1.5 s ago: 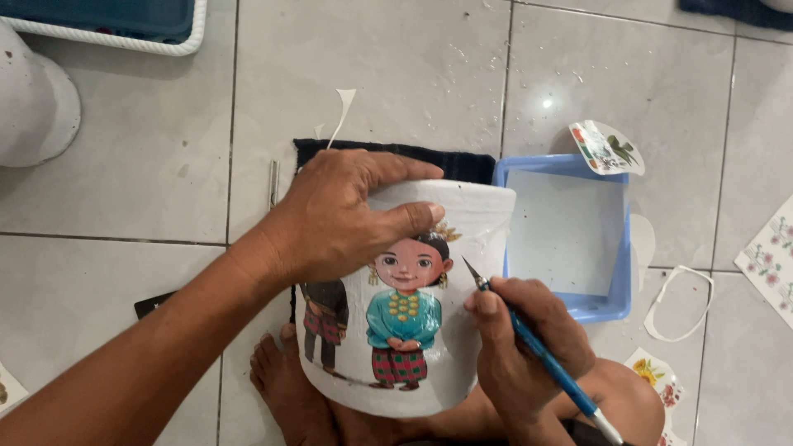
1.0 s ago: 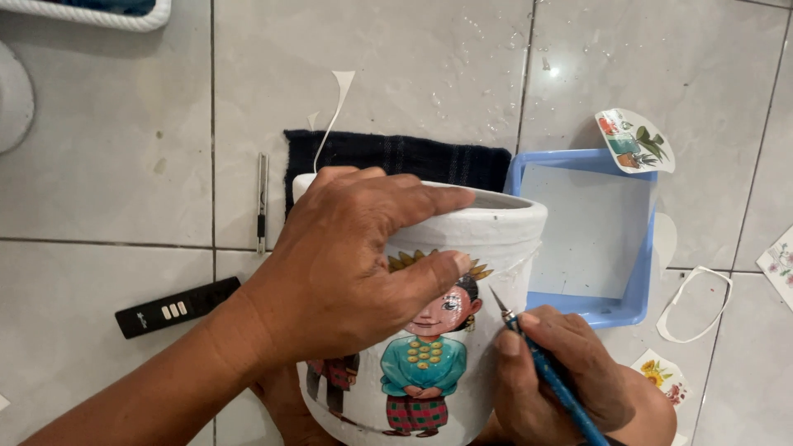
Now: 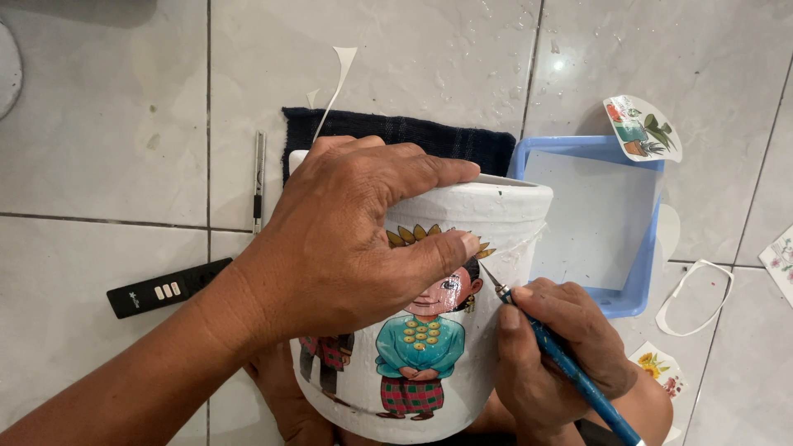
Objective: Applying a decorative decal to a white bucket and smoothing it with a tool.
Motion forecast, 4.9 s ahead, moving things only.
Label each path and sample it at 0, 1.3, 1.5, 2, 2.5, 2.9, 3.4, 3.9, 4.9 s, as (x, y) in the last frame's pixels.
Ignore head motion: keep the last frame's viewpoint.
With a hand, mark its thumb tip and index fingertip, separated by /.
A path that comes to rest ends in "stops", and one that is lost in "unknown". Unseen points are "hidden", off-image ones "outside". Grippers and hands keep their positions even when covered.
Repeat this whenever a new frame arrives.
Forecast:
white bucket with cartoon couple decal: (411, 301) (410, 299) (410, 300) (409, 302) (408, 303) (409, 302) (419, 309) (424, 310) (425, 313)
blue craft knife: (564, 359) (550, 372) (551, 373) (547, 373) (545, 375) (546, 372) (547, 373) (558, 372) (648, 330)
left hand: (471, 247)/(467, 186) (467, 259)/(450, 194) (464, 255)/(438, 205) (459, 246)/(436, 205) (462, 242)/(434, 206) (461, 245)/(435, 205) (473, 232)/(435, 208) (471, 240)/(440, 207) (477, 229)/(440, 210)
right hand: (507, 305)/(521, 300) (500, 308)/(516, 304) (500, 308)/(514, 304) (496, 308)/(508, 306) (494, 309)/(509, 307) (497, 311)/(509, 306) (494, 312)/(507, 305) (498, 315)/(517, 307) (622, 243)/(590, 193)

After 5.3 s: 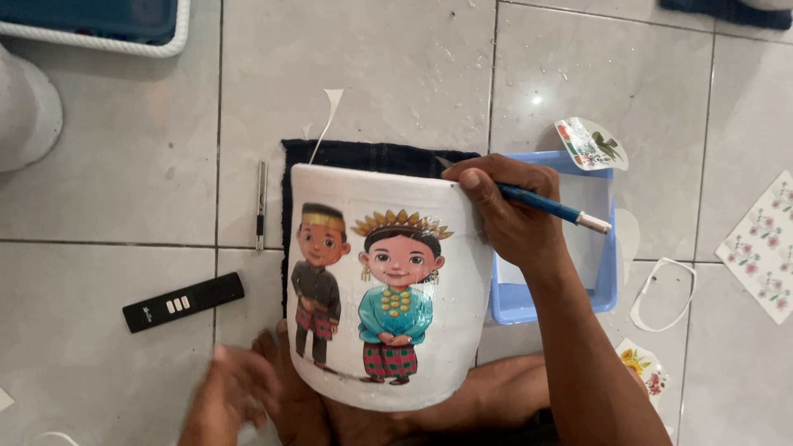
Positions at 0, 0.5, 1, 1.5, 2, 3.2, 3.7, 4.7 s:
white bucket with cartoon couple decal: (389, 287) (381, 280) (388, 280) (359, 295) (359, 299) (358, 293) stops
blue craft knife: (527, 197) (598, 341) (508, 428) (529, 444) (496, 435) (498, 413) (494, 425) (479, 427)
left hand: (210, 348)/(268, 375) (194, 283)/(308, 286) (348, 141)/(378, 144) (426, 349)/(369, 218) (413, 346)/(364, 235) (424, 348)/(374, 238) (427, 345)/(375, 238) (429, 341)/(377, 238)
right hand: (464, 175)/(449, 180) (543, 273)/(509, 265) (506, 397)/(493, 365) (522, 416)/(486, 409) (469, 401)/(475, 391) (478, 401)/(492, 393) (472, 397)/(480, 394) (463, 400)/(466, 397)

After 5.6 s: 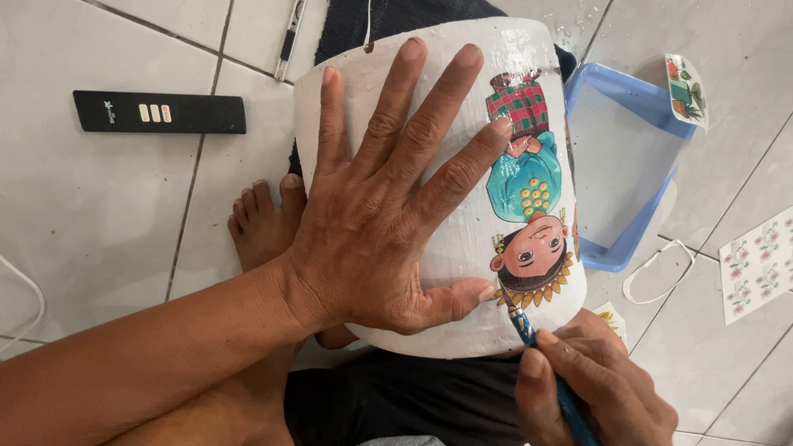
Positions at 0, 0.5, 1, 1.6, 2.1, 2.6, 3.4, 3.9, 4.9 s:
white bucket with cartoon couple decal: (440, 190) (441, 188) (439, 188) (441, 188) (442, 193) (444, 191) (445, 190) (457, 199) (493, 178)
blue craft knife: (554, 378) (577, 373) (599, 372) (604, 374) (583, 407) (545, 402) (541, 400) (636, 422) (643, 344)
left hand: (498, 278)/(505, 124) (501, 279)/(506, 124) (501, 277)/(508, 126) (498, 279)/(507, 126) (498, 282)/(504, 127) (499, 263)/(503, 122) (499, 261)/(502, 120) (506, 257)/(503, 75) (491, 295)/(457, 104)
right hand: (533, 354)/(541, 348) (546, 352)/(559, 342) (551, 347)/(565, 334) (551, 344)/(569, 335) (562, 389)/(580, 380) (528, 360)/(529, 365) (524, 359)/(527, 366) (662, 443)/(676, 391) (677, 319)/(661, 279)

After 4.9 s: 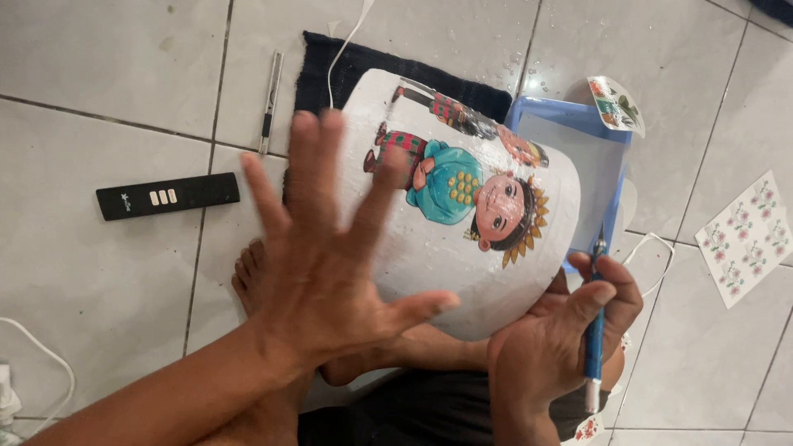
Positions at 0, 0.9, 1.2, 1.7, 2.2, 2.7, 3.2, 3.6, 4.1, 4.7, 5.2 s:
white bucket with cartoon couple decal: (446, 204) (444, 195) (445, 192) stops
blue craft knife: (596, 325) (526, 345) (521, 341) (520, 339) (520, 338) (520, 339) (525, 340) (540, 340) (549, 341) (568, 338) (601, 332)
left hand: (456, 302)/(395, 152) (474, 291)/(411, 145) (474, 290)/(411, 143) (471, 290)/(411, 143) (472, 295)/(413, 143) (472, 293)/(411, 141) (471, 291)/(417, 137) (471, 287)/(414, 136) (474, 286)/(414, 133) (477, 285)/(416, 133) (474, 289)/(421, 135)
right hand: (612, 297)/(604, 266) (505, 312)/(526, 309) (499, 314)/(515, 306) (499, 309)/(516, 304) (498, 308)/(517, 302) (498, 310)/(515, 302) (501, 311)/(516, 299) (506, 311)/(521, 297) (511, 311)/(530, 297) (521, 312)/(541, 292) (536, 310)/(557, 282)

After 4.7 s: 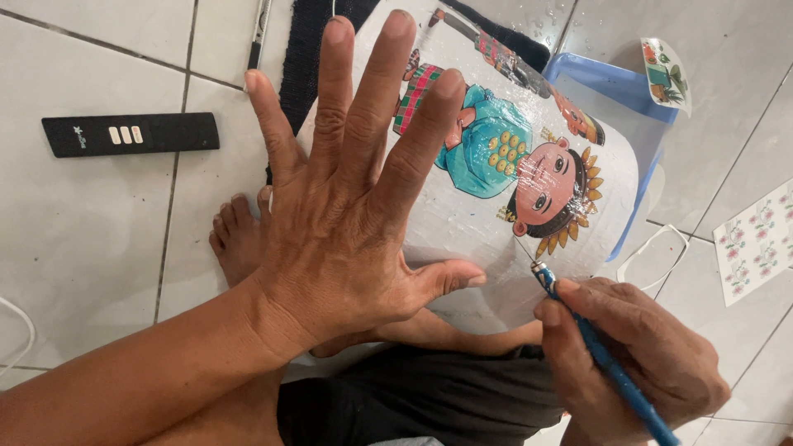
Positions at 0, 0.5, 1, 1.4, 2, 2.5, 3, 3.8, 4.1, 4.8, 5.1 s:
white bucket with cartoon couple decal: (472, 160) (475, 162) (474, 160) (474, 157) (475, 157) (477, 160) (477, 160) (450, 181) (458, 172) (468, 149) (482, 139)
blue craft knife: (597, 347) (640, 345) (655, 341) (667, 330) (682, 303) (692, 275) (696, 277) (587, 334) (611, 312) (566, 344) (551, 318)
left hand: (491, 275)/(445, 85) (487, 280)/(451, 88) (497, 279)/(453, 86) (493, 283)/(455, 82) (489, 284)/(457, 81) (493, 285)/(465, 85) (496, 282)/(464, 87) outside outside (384, 264)/outside (379, 260)/outside
right hand: (543, 312)/(570, 291) (561, 311)/(591, 282) (566, 309)/(594, 274) (573, 308)/(601, 265) (595, 296)/(603, 254) (605, 277)/(606, 250) (608, 277)/(609, 252) (605, 309)/(619, 270) (626, 277)/(642, 242) (566, 308)/(600, 290) (536, 262)/(561, 258)

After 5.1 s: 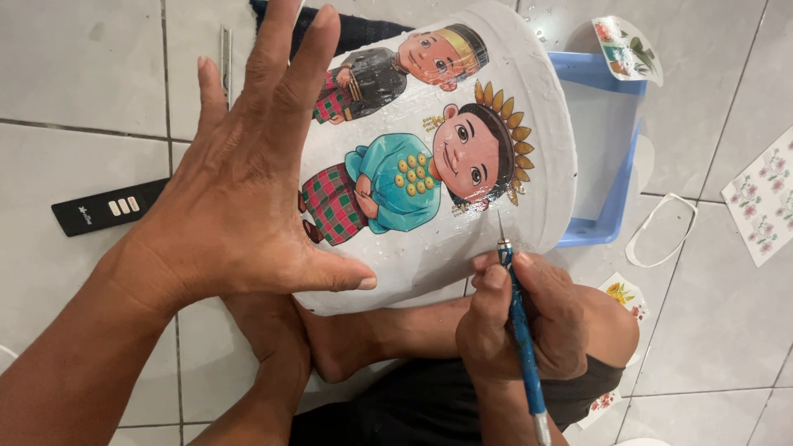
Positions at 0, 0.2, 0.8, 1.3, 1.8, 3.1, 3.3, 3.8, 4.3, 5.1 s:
blue craft knife: (522, 328) (523, 321) (525, 315) (516, 315) (507, 315) (520, 315) stops
left hand: (350, 291)/(328, 25) (353, 292)/(333, 26) (351, 284)/(337, 27) (353, 286)/(335, 27) (354, 289)/(334, 21) (354, 283)/(337, 26) (351, 286)/(339, 27) (353, 282)/(341, 26) stops

